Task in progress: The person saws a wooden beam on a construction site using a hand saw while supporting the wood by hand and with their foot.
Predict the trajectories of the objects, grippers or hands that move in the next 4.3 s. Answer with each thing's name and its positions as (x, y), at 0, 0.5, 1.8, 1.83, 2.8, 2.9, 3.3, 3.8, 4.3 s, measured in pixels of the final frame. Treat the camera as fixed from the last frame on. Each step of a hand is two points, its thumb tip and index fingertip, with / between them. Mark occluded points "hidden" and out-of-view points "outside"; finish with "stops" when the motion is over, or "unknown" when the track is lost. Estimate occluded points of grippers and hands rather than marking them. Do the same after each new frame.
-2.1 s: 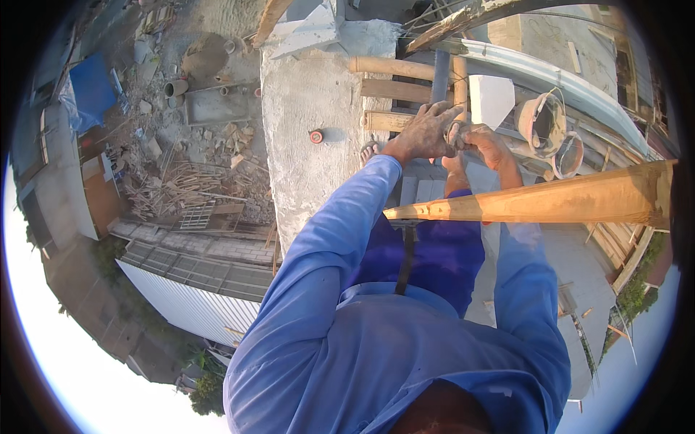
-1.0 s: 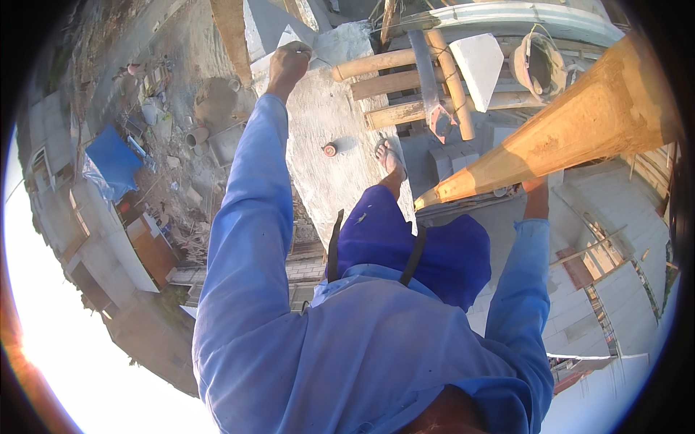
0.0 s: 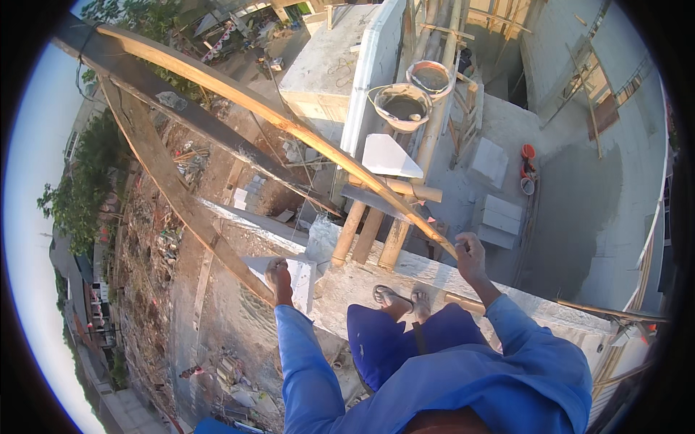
thin white string: (300, 239) (290, 220) (298, 214) (298, 214) (297, 209) (297, 209) (328, 208) (314, 190) (307, 204)
left hand: (285, 264)/(285, 260) (276, 262)/(278, 257) (277, 262)/(276, 259) (277, 262)/(276, 259) (280, 260)/(280, 258) (285, 260)/(282, 257) (308, 227)/(300, 219) (324, 200)/(321, 197) (300, 202)/(303, 208)
right hand: (458, 245)/(457, 239) (331, 194)/(334, 186) (313, 171)/(313, 171) (313, 171)/(313, 170) (311, 167)/(311, 169) (310, 168)/(311, 171) (310, 173)/(310, 175) (309, 181)/(309, 181) (305, 187)/(305, 188)

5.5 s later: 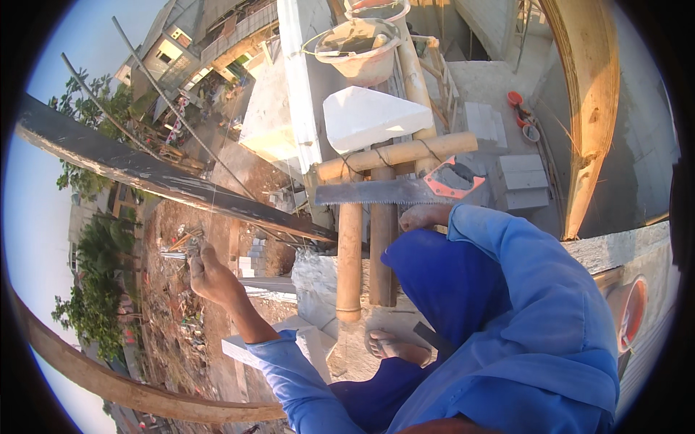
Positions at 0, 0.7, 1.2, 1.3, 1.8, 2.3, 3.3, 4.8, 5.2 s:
thin white string: (213, 206) (215, 212) (213, 210) (215, 208) (243, 206) (325, 201) hidden hidden (218, 193)
left hand: (204, 243)/(217, 262) (206, 245)/(218, 263) (206, 241)/(217, 258) (205, 243)/(216, 261) (254, 233)/(264, 247) (434, 289)/(430, 262) (212, 177)/(222, 168) (209, 216)/(218, 222) (218, 223)/(218, 215)
right hand: (411, 232)/(414, 231) (390, 226)/(391, 227) (235, 164)/(234, 171) (227, 166)/(224, 173) (226, 158)/(230, 163) (215, 151)/(222, 155) (203, 176)/(206, 169) (231, 171)/(216, 173) (238, 167)/(216, 170)

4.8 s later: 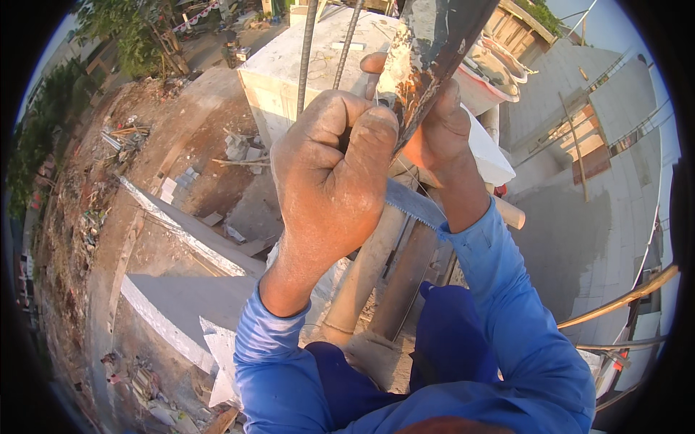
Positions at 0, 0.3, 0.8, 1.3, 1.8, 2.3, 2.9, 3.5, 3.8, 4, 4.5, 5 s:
thin white string: hidden (403, 93) (414, 89) (430, 90) (333, 104) (401, 170) (373, 133) (361, 132) (358, 133) (355, 138) (361, 145) (362, 156)
left hand: (380, 115)/(376, 138) (400, 145)/(400, 130) (434, 161)/(409, 122) (439, 166)/(416, 114) (312, 125)/(314, 119) (319, 119)/(326, 121) (363, 109)/(364, 108) (362, 136)/(364, 135) (359, 131)/(362, 133) (347, 125)/(352, 130) (352, 134)/(355, 141) (365, 119)/(368, 129)
right hand: (456, 89)/(387, 61) (482, 100)/(402, 60) (494, 125)/(402, 70) (489, 128)/(415, 84) (434, 95)/(361, 96) (353, 67)/(346, 81) (390, 106)/(386, 105) (354, 123)/(349, 122) (352, 121)/(345, 121) (355, 122)/(348, 121) (377, 126)/(374, 124) (365, 107)/(353, 114)

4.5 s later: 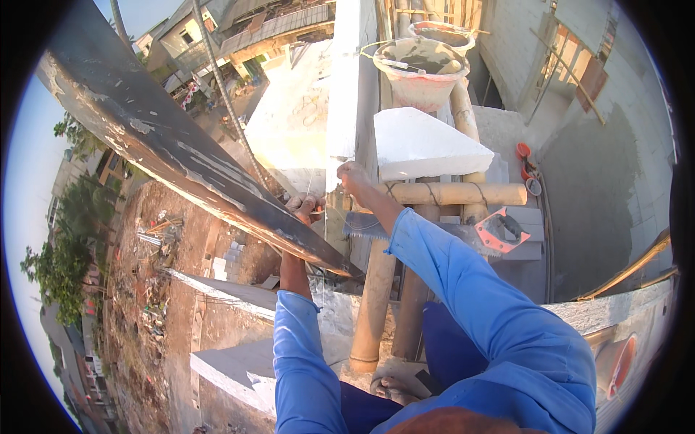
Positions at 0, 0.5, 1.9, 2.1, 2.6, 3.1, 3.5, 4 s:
thin white string: (327, 201) (320, 216) (320, 282) (333, 268) (373, 214) (393, 213) (337, 243) (326, 218)
left hand: (309, 198)/(316, 202) (306, 187)/(315, 192) (334, 396)/(333, 389) (342, 389)/(342, 383) (424, 257)/(420, 259) (443, 247)/(438, 252) (356, 307)/(354, 318) (314, 291)/(316, 287)
right hand: (337, 175)/(334, 174) (304, 175)/(300, 184) (320, 134)/(321, 140) (332, 126)/(337, 136) (371, 148)/(370, 157) (392, 146)/(390, 155) (389, 142)/(386, 148) (345, 127)/(346, 135)

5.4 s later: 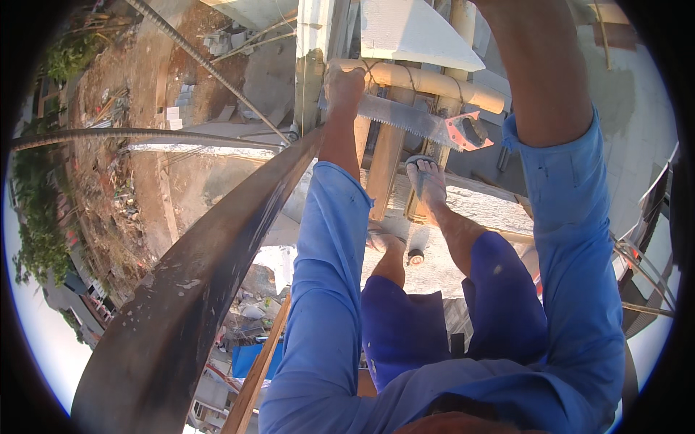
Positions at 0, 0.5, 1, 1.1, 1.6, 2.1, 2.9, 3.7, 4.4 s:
thin white string: (353, 38) (331, 43) (398, 1) outside hidden hidden hidden hidden hidden
left hand: (356, 72)/(336, 67) (371, 99)/(345, 70) (372, 43)/(370, 31) (350, 38)/(351, 48) unknown

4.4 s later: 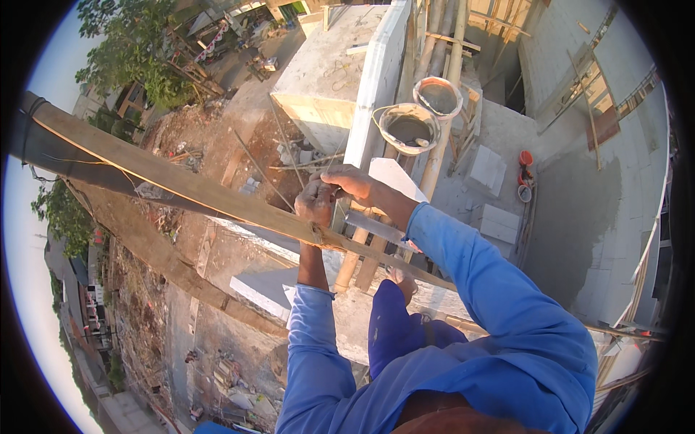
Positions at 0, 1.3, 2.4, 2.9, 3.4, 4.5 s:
left hand: (327, 183)/(331, 182) (248, 259)/(234, 236) (306, 197)/(236, 191) (288, 228)/(234, 245) (277, 251)/(225, 330) (310, 281)/(267, 331)
right hand: (322, 177)/(315, 181) (400, 156)/(389, 155) (384, 92)/(377, 94) (331, 88)/(330, 94) (300, 95)/(303, 103) (319, 67)/(321, 77)

